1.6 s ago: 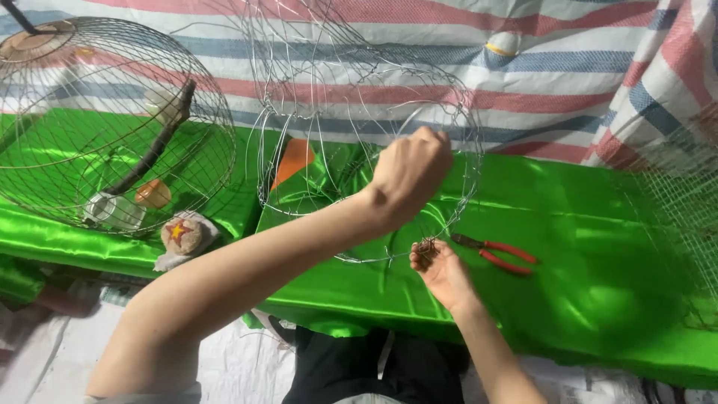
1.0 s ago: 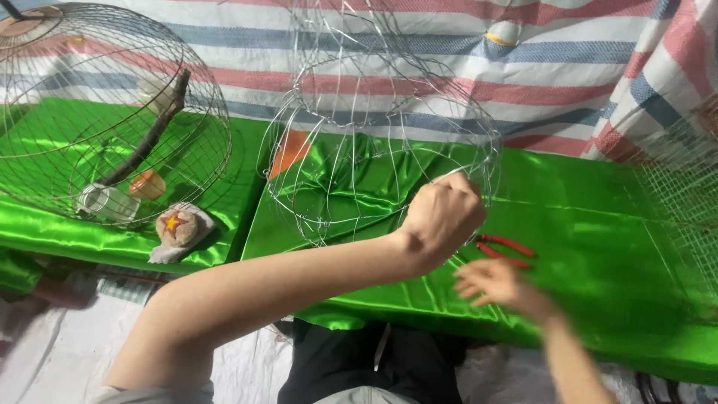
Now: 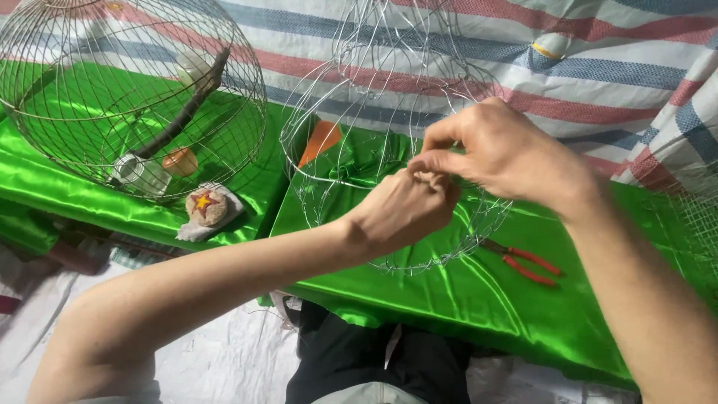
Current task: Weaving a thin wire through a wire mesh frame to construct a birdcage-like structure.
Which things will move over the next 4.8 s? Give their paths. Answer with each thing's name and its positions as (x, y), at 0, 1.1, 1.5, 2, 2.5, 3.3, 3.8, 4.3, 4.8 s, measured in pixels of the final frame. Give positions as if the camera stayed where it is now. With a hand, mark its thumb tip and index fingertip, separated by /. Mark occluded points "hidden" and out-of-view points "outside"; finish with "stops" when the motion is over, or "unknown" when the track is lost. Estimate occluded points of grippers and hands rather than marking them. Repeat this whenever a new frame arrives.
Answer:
silver wire cage frame: (398, 140) (381, 130) (382, 112) stops
thin silver wire strand: (413, 166) (383, 136) (392, 104) (396, 96) (400, 86) (402, 72) (400, 72) (400, 72) (397, 84)
left hand: (431, 187)/(434, 185) (376, 215)/(360, 217) (369, 208)/(363, 172) (361, 198)/(366, 188) (332, 221)/(323, 218) (373, 240)/(382, 224) (364, 238)/(376, 224) (368, 241)/(381, 227) (373, 155)/(374, 120)
right hand: (425, 165)/(430, 166) (387, 130)/(388, 140) (420, 85)/(416, 101) (435, 61)/(431, 79) (435, 45)/(430, 67) (427, 37)/(428, 59) (423, 35)/(426, 60) (422, 36)/(423, 60) (422, 54)/(422, 75)

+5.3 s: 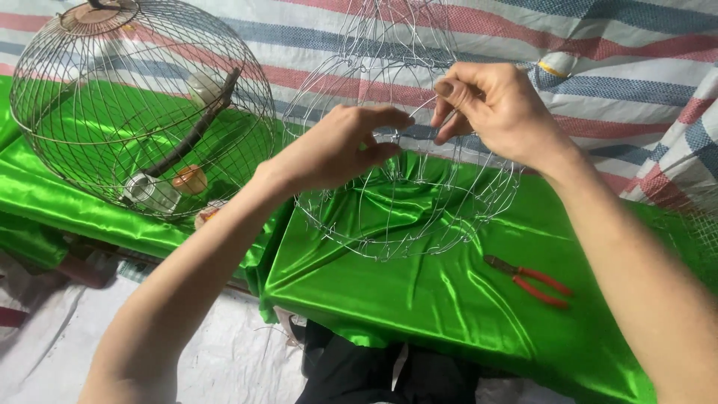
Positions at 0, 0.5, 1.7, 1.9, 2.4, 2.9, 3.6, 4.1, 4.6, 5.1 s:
thin silver wire strand: (422, 107) (425, 119) (460, 103) (455, 68) (462, 45) (464, 54) (465, 59) (456, 68) (462, 70) (462, 59)
left hand: (392, 144)/(414, 120) (399, 159)/(408, 159) (411, 152)/(414, 161) (403, 129)/(409, 133) (395, 117)/(403, 122) (396, 121)/(408, 124) (399, 124)/(405, 128) (398, 122)/(401, 134) (402, 125)/(404, 126) (401, 126)/(408, 127)
right hand: (438, 90)/(434, 106) (443, 99)/(440, 123) (560, 125)/(524, 139) (474, 262)/(464, 255) (404, 242)/(389, 229) (421, 227)/(397, 233) (419, 234)/(398, 237) (414, 244)/(399, 239) (418, 240)/(404, 236) (430, 226)/(407, 233)

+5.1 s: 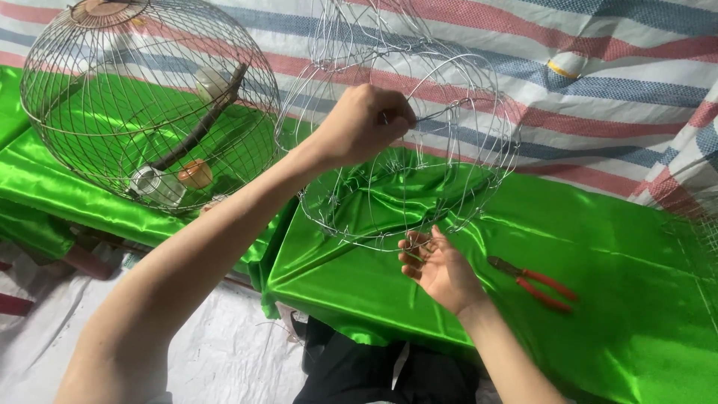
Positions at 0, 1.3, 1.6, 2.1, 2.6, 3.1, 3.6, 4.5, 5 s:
silver wire cage frame: (398, 123) (403, 140) (404, 129) (407, 127) (404, 135) (412, 146) (415, 151) (415, 126) (412, 118)
thin silver wire strand: (466, 55) (478, 110) (480, 80) (487, 75) (477, 120) (471, 182) (470, 211) (490, 98) (476, 66)
left hand: (404, 123)/(410, 124) (412, 152)/(426, 158) (414, 128)/(427, 136) (416, 125)/(424, 130) (420, 142)/(429, 148) (430, 160)/(436, 169) (428, 184)/(431, 192) (427, 114)/(440, 123) (420, 94)/(435, 103)
right hand: (433, 225)/(410, 232) (473, 225)/(456, 223) (442, 242)/(422, 228) (419, 213)/(402, 213) (416, 220)/(419, 216) (417, 235)/(423, 241) (412, 251)/(416, 255) (436, 218)/(423, 211) (409, 250)/(448, 213)

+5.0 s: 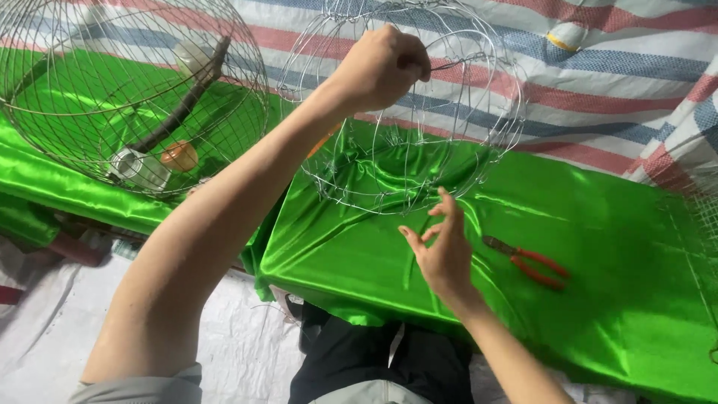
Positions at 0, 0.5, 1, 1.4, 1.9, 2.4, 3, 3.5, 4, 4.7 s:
silver wire cage frame: (404, 92) (407, 95) (400, 96) (400, 96) (403, 100) (403, 105) (401, 108) (399, 112) stops
thin silver wire strand: (471, 34) (473, 36) (469, 56) (466, 62) (466, 75) (470, 83) (467, 88) (473, 99) (476, 105) (474, 128)
left hand: (412, 66)/(428, 76) (412, 74)/(425, 83) (408, 83)/(422, 91) (404, 83)/(417, 96) (402, 91)/(416, 97) (411, 94)/(416, 106) (413, 102)/(415, 113) (419, 111)/(425, 120) (420, 115)/(426, 127) (422, 135)/(427, 147)
right hand: (403, 230)/(442, 191) (422, 221)/(429, 200) (419, 231)/(440, 194) (401, 211)/(432, 187) (391, 220)/(389, 210) (398, 227)/(393, 226) (401, 231)/(399, 227) (403, 235)/(402, 229) (401, 237)/(403, 230) (408, 248)/(406, 238)

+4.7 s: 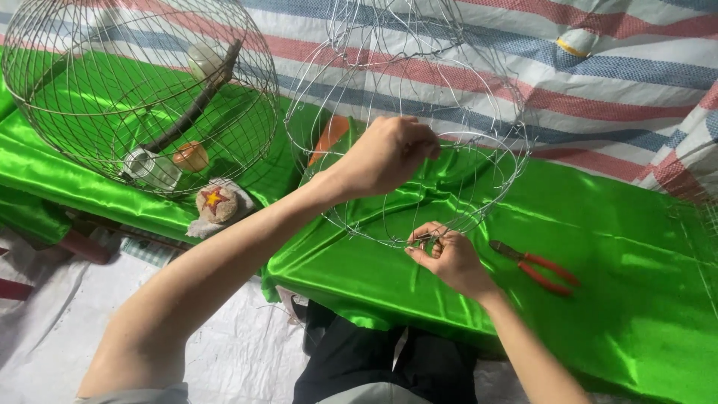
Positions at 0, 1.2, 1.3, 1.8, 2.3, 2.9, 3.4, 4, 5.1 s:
silver wire cage frame: (407, 123) (407, 110) (406, 107) (403, 103) (405, 104) (404, 108) (401, 113) (403, 118) (404, 120)
thin silver wire strand: (482, 136) (484, 97) (483, 90) (476, 77) (480, 78) (478, 91) (445, 149) (457, 161) (466, 169)
left hand: (430, 142)/(435, 155) (428, 117)/(437, 124) (429, 114)/(437, 122) (423, 105)/(432, 113) (423, 104)/(433, 113) (426, 108)/(434, 117) (431, 118)/(436, 128) (437, 127)/(439, 139) (436, 135)/(442, 147)
right hand: (413, 254)/(412, 244) (425, 234)/(431, 197) (425, 230)/(435, 191) (423, 226)/(467, 199) (438, 211)/(441, 192) (438, 192)/(434, 193) (419, 199)/(413, 203) (415, 224)/(409, 230) (418, 225)/(416, 230)

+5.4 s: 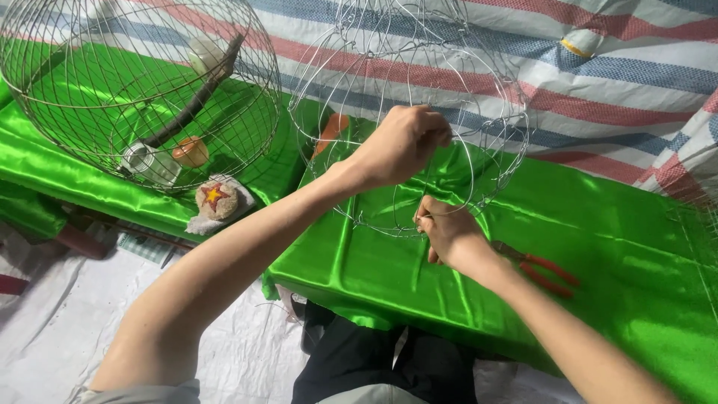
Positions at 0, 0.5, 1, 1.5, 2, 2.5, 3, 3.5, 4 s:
silver wire cage frame: (409, 116) (410, 116) (408, 115) (411, 119) (408, 105) (404, 92) (406, 95) (404, 98) (408, 102)
thin silver wire strand: (471, 168) (473, 167) (470, 167) (482, 171) (479, 129) (465, 109) (468, 106) (466, 123) (464, 131)
left hand: (442, 130)/(447, 142) (445, 128)/(446, 138) (441, 127)/(446, 141) (447, 136)/(451, 148) (440, 107)/(445, 113) (423, 85)/(431, 101) (423, 85)/(429, 102) (422, 92)/(431, 111) (425, 109)/(429, 120)
right hand: (422, 221)/(416, 228) (423, 223)/(421, 227) (425, 228)/(426, 228) (427, 235)/(423, 231) (466, 222)/(463, 191) (398, 254)/(420, 204) (422, 217)/(416, 195) (408, 221)/(403, 203) (409, 226)/(408, 215)

